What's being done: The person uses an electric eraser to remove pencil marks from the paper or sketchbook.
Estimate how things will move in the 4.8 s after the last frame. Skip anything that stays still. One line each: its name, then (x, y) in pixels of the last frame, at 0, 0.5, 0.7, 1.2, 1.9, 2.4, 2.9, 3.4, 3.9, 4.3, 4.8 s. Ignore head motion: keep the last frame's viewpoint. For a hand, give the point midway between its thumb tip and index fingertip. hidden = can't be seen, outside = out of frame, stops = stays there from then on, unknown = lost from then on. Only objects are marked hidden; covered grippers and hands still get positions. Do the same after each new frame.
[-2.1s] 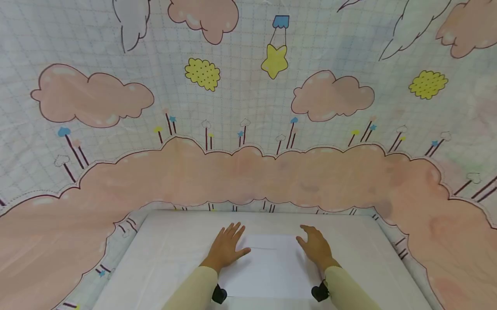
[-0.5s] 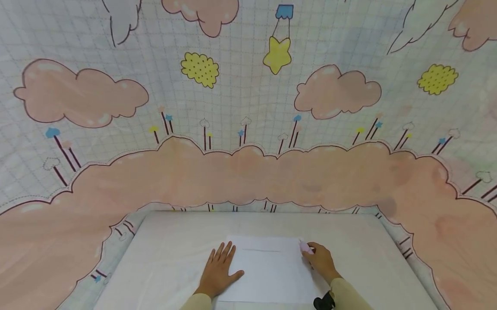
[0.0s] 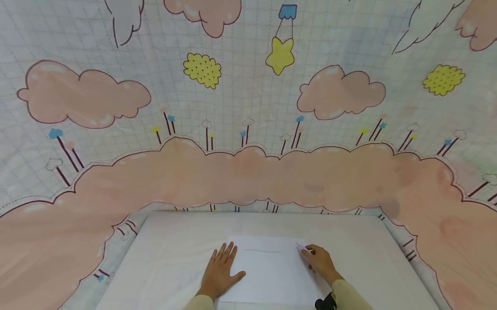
lilac electric eraser: (304, 251) (301, 252) (298, 253) (298, 256) stops
right hand: (298, 249) (294, 250) (291, 251) (291, 255) stops

